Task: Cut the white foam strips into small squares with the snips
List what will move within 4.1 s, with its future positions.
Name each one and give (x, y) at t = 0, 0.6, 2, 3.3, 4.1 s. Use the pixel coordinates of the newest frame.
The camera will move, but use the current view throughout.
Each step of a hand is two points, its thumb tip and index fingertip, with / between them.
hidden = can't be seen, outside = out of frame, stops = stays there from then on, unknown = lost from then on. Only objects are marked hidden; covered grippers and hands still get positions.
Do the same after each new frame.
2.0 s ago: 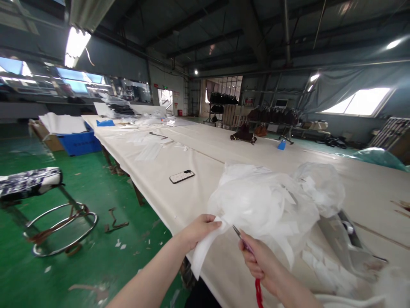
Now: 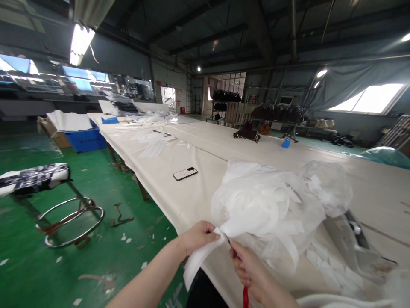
pink snips with red ribbon: (233, 248) (232, 253) (236, 256) (242, 248) (246, 234)
bunch of white foam strips: (201, 254) (198, 261) (199, 255) (209, 261) (216, 243)
left hand: (224, 238)/(220, 244) (220, 243)/(219, 249) (219, 240)/(219, 247) (235, 241)/(232, 248) (242, 228)/(236, 235)
right hand: (233, 240)/(232, 256) (230, 243)/(230, 262) (232, 244)/(233, 264) (238, 238)/(241, 256) (240, 222)/(245, 237)

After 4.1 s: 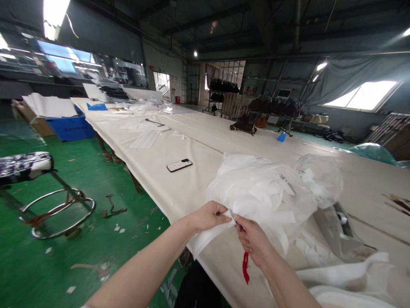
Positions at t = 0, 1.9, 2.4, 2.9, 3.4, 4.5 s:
pink snips with red ribbon: (240, 226) hidden (230, 272) (211, 282) (229, 285) outside
bunch of white foam strips: (209, 235) (204, 266) (177, 305) outside outside outside
left hand: (236, 221)/(230, 227) (224, 248)/(231, 254) (200, 281)/(208, 285) (179, 296)/(187, 299) (200, 289)/(207, 290) outside

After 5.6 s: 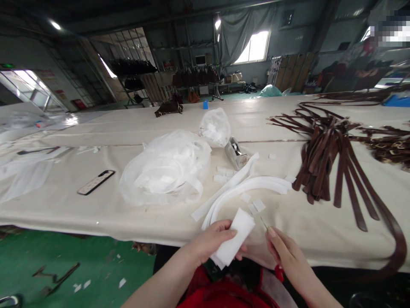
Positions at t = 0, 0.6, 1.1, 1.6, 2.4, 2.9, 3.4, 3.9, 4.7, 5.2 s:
pink snips with red ribbon: hidden (249, 262) (239, 271) (237, 277) (216, 286) (210, 285) (215, 281) (215, 286) (231, 267) (258, 251)
bunch of white foam strips: (233, 239) (220, 277) (209, 285) (206, 290) (186, 307) outside outside outside (202, 307) (226, 268)
left hand: (240, 231)/(241, 233) (232, 256)/(238, 252) (224, 264)/(230, 270) (220, 270)/(227, 277) (200, 283)/(207, 289) (203, 290)/(211, 297) (199, 285)/(205, 292) (199, 286)/(207, 287) (216, 267)/(225, 281) (233, 278)/(233, 275)

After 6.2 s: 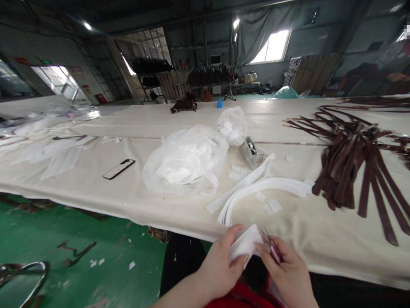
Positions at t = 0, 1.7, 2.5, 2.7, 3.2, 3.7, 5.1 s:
pink snips with red ribbon: (272, 247) (256, 248) (264, 237) (266, 233) (273, 225) (268, 219) (275, 202)
bunch of white foam strips: (244, 245) (229, 231) (245, 233) (247, 230) (253, 219) (248, 214) (235, 203)
left hand: (244, 259)/(242, 227) (235, 230)/(231, 232) (260, 227)/(251, 232) (264, 227)/(253, 231) (270, 217)/(261, 221) (269, 215)/(261, 217) (243, 202)/(241, 191)
right hand: (258, 245)/(260, 243) (253, 247)/(255, 263) (264, 233)/(261, 250) (266, 228)/(262, 246) (272, 217)/(266, 234) (266, 213)/(265, 228) (267, 202)/(270, 202)

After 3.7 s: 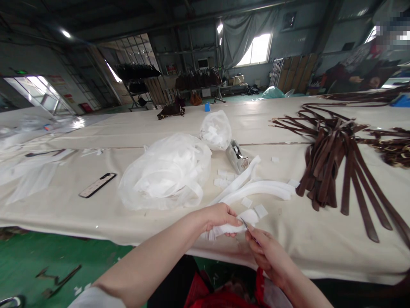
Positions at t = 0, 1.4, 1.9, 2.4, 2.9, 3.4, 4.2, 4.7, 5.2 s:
pink snips with red ribbon: (250, 231) (259, 210) (253, 216) (253, 219) (256, 227) (254, 225) (242, 243) stops
bunch of white foam strips: (229, 228) (216, 216) (225, 223) (226, 229) (226, 233) (225, 240) (219, 227) stops
left hand: (250, 228)/(243, 229) (224, 214)/(224, 201) (227, 228)/(225, 203) (228, 233)/(229, 221) (228, 235)/(230, 225) (231, 237)/(226, 238) (222, 224)/(220, 227) (224, 225)/(223, 227) (226, 226)/(224, 227)
right hand: (247, 225)/(248, 240) (251, 211)/(254, 210) (239, 212)/(242, 210) (242, 218)/(244, 216) (241, 229)/(243, 227) (241, 226)/(244, 223) (237, 232)/(235, 247) (236, 231)/(233, 246) (240, 233)/(234, 247)

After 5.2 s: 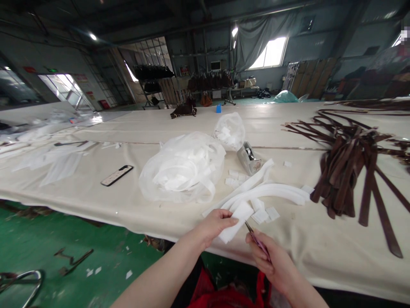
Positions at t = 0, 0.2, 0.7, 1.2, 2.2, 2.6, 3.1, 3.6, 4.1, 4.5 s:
pink snips with red ribbon: (257, 240) (256, 240) (256, 239) (256, 242) (254, 244) (254, 240) (259, 235) (259, 230) (260, 225) (263, 225)
bunch of white foam strips: (236, 222) (236, 223) (236, 224) (235, 229) (235, 232) (236, 231) (241, 229) (242, 225) (241, 224) (241, 227)
left hand: (241, 221)/(238, 223) (240, 221)/(237, 223) (241, 221)/(238, 222) (244, 228)/(241, 227) (243, 231)/(240, 231) (245, 229)/(242, 228) (252, 227)/(247, 227) (253, 225)/(248, 223) (252, 222)/(246, 222) (252, 223)/(245, 226)
right hand: (254, 230)/(248, 243) (252, 229)/(247, 242) (251, 229)/(247, 243) (251, 232)/(247, 245) (251, 234)/(246, 248) (251, 232)/(250, 247) (256, 226)/(254, 241) (256, 220)/(255, 236) (257, 218)/(256, 231) (252, 220)/(254, 229)

